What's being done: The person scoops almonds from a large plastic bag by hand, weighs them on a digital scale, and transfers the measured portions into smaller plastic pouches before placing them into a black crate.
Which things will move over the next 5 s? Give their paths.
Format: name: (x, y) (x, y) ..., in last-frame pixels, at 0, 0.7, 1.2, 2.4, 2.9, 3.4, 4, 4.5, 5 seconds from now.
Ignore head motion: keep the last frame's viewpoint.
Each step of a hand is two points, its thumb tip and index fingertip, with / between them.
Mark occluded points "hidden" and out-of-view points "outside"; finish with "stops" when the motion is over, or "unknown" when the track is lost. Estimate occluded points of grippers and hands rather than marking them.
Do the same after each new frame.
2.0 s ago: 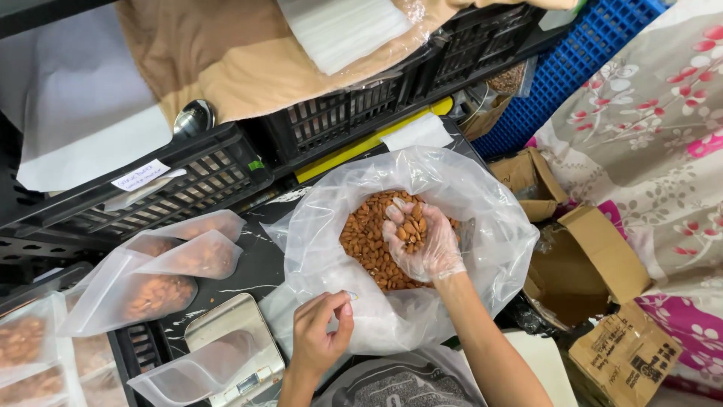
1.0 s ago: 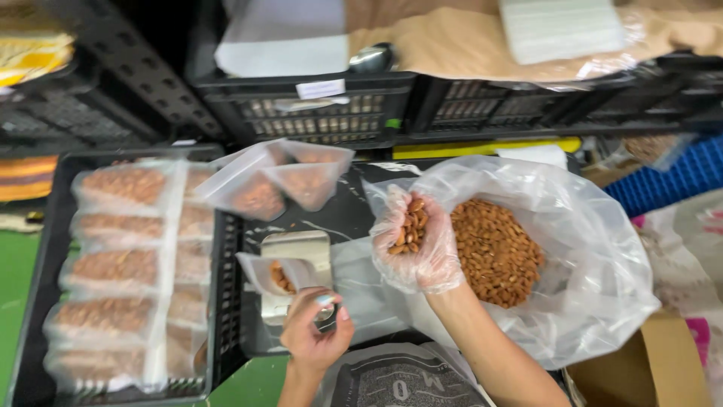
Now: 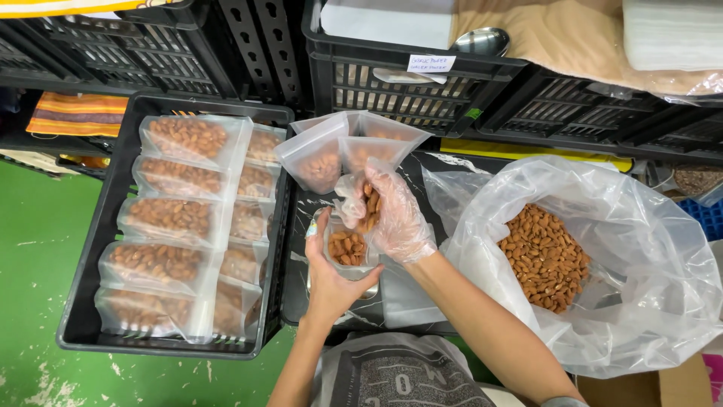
handful of almonds: hidden hidden hidden hidden hidden (536, 230) (555, 237) (555, 212) (364, 202)
left hand: (383, 264)/(319, 222) (384, 282)/(314, 230) (342, 286)/(258, 242) (440, 317)/(437, 301) (519, 302)/(517, 291) (535, 297)/(531, 288) (515, 285)/(513, 278) (452, 301)/(451, 295) (330, 308)/(334, 301)
right hand: (365, 163)/(356, 190) (334, 203)/(338, 226) (341, 218)/(329, 246) (540, 216)/(517, 224) (510, 227)/(538, 208) (527, 235)/(526, 221) (562, 218)/(557, 213) (551, 192)/(557, 213) (355, 169)/(364, 199)

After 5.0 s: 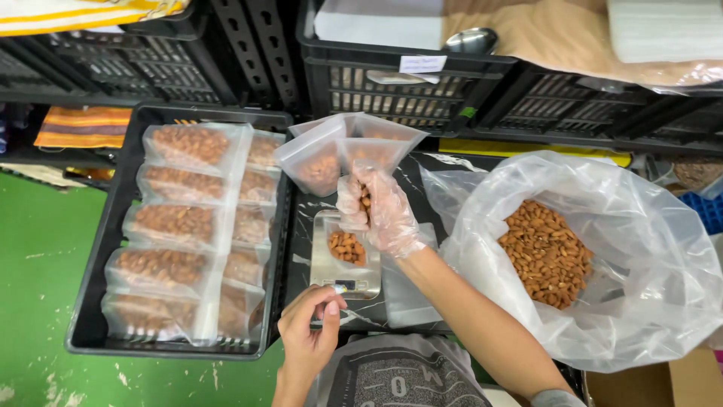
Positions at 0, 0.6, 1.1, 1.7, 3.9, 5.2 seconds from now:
handful of almonds: (365, 199) (356, 201) (356, 205) (349, 215) hidden hidden
left hand: (334, 303)/(338, 296) (304, 295)/(308, 289) (303, 293)/(308, 287) (301, 296)/(304, 288) (366, 299)/(373, 294) (523, 278)/(520, 279)
right hand: (356, 167)/(365, 196) (347, 169)/(354, 197) (342, 175)/(351, 208) (339, 176)/(338, 213) (464, 188)/(457, 206) (577, 220)/(571, 221)

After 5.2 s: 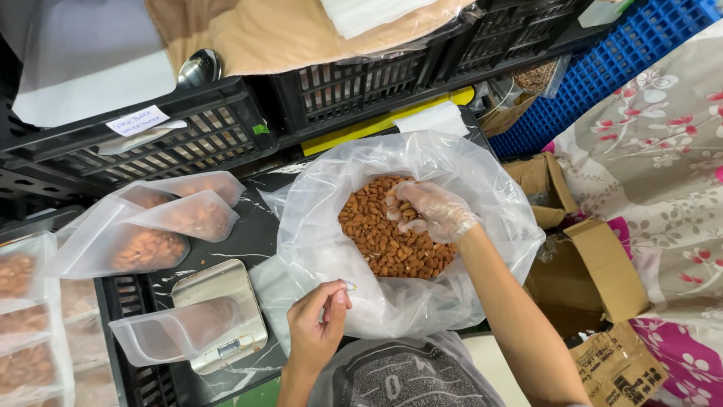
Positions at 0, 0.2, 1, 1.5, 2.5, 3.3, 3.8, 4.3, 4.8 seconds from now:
handful of almonds: (407, 211) (408, 205) (410, 216) (414, 219) (425, 216) (426, 209) (382, 216) (139, 301) (118, 306)
left hand: (340, 294)/(347, 290) (327, 298)/(335, 293) (331, 302)/(339, 299) (336, 303)/(343, 300) (299, 323)/(309, 320) (289, 334)/(300, 330) (270, 346)/(282, 342) outside/(123, 403) outside/(113, 404)
right hand: (397, 197)/(392, 201) (397, 186)/(396, 189) (406, 200)/(410, 205) (415, 202)/(407, 204) (428, 188)/(436, 212) (430, 189)/(430, 190) (382, 173)/(386, 211) (104, 266)/(131, 302) (88, 272)/(108, 304)

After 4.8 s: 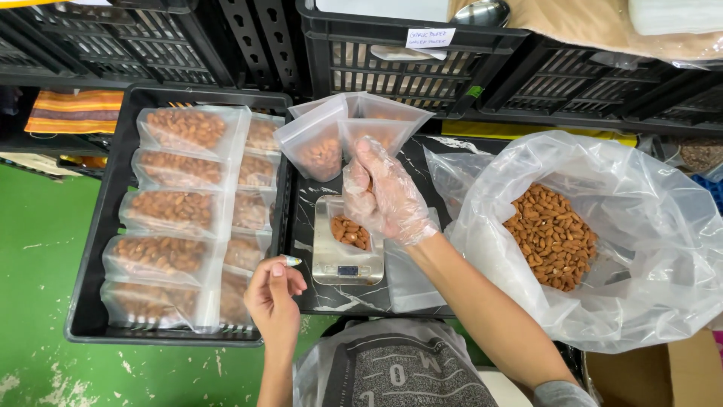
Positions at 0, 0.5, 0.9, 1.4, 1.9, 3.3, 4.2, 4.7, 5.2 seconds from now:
left hand: (276, 265)/(292, 267) (276, 262)/(293, 266) (277, 261)/(293, 266) (275, 260)/(291, 264) (273, 259)/(290, 262) (381, 259)/(390, 262) (414, 265)/(420, 267) (315, 250)/(312, 205) (341, 259)/(349, 220)
right hand: (359, 145)/(364, 178) (369, 143)/(373, 183) (368, 145)/(374, 187) (367, 141)/(371, 189) (376, 140)/(376, 178) (522, 150)/(510, 190) (588, 177)/(569, 189) (399, 229)/(392, 207) (374, 234)/(353, 237)

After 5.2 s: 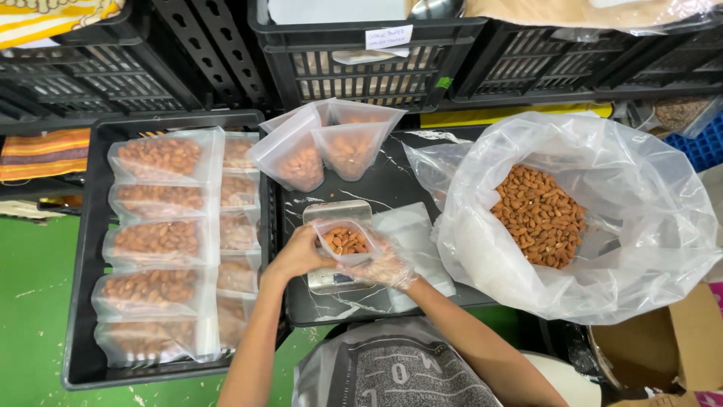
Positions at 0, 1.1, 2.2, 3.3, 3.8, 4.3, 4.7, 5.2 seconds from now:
clear pouch of almonds: (346, 241) (345, 241) (334, 242) (309, 246) (246, 255) (162, 182) (200, 149) (190, 152)
left hand: (337, 268)/(340, 227) (351, 258)/(339, 236) (310, 241)/(299, 230) (300, 248)/(278, 222) (308, 240)/(292, 230) (189, 172)/(199, 183) (245, 149)/(255, 164) (240, 156)/(247, 170)
right hand: (367, 238)/(347, 244) (349, 258)/(349, 231) (314, 242)/(329, 247) (358, 228)/(350, 238) (231, 184)/(212, 167) (262, 192)/(255, 187) (282, 174)/(269, 165) (268, 146)/(269, 138)

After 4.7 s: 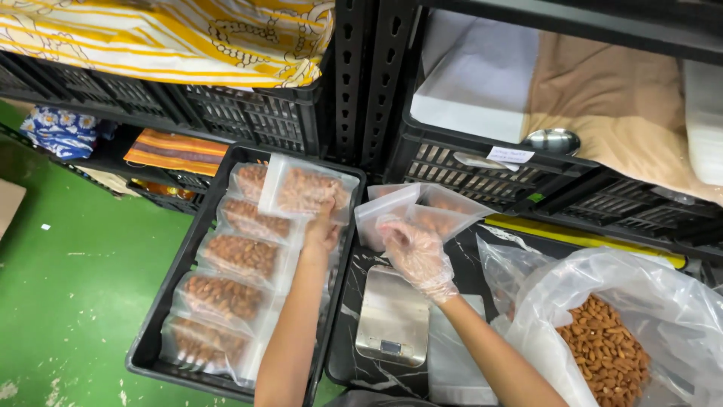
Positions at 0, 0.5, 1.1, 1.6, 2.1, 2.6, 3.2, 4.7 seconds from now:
clear pouch of almonds: (308, 190) (307, 193) (300, 207) stops
clear pouch of almonds: (384, 217) (384, 215) (313, 222) (287, 236) (284, 245) stops
clear pouch of almonds: (441, 222) (441, 222) (441, 222) (415, 238) (424, 234) (351, 284) (251, 283) (249, 334)
clear pouch of almonds: (389, 191) (389, 191) (389, 191) (389, 191) (389, 191) (389, 191) (387, 205) (306, 282)
left hand: (334, 197)/(333, 210) (332, 203)/(328, 214) (354, 258)/(331, 247) (310, 221)/(307, 233) (330, 249)/(322, 249) (365, 312)/(341, 259) (267, 272)/(271, 277) (329, 319)/(310, 312)
right hand: (381, 235)/(374, 225) (363, 204)/(365, 197) (313, 257)/(294, 247) (391, 213)/(385, 209) (404, 219)/(399, 199) (384, 278)/(374, 269) (385, 215)/(382, 209) (332, 341)/(317, 286)

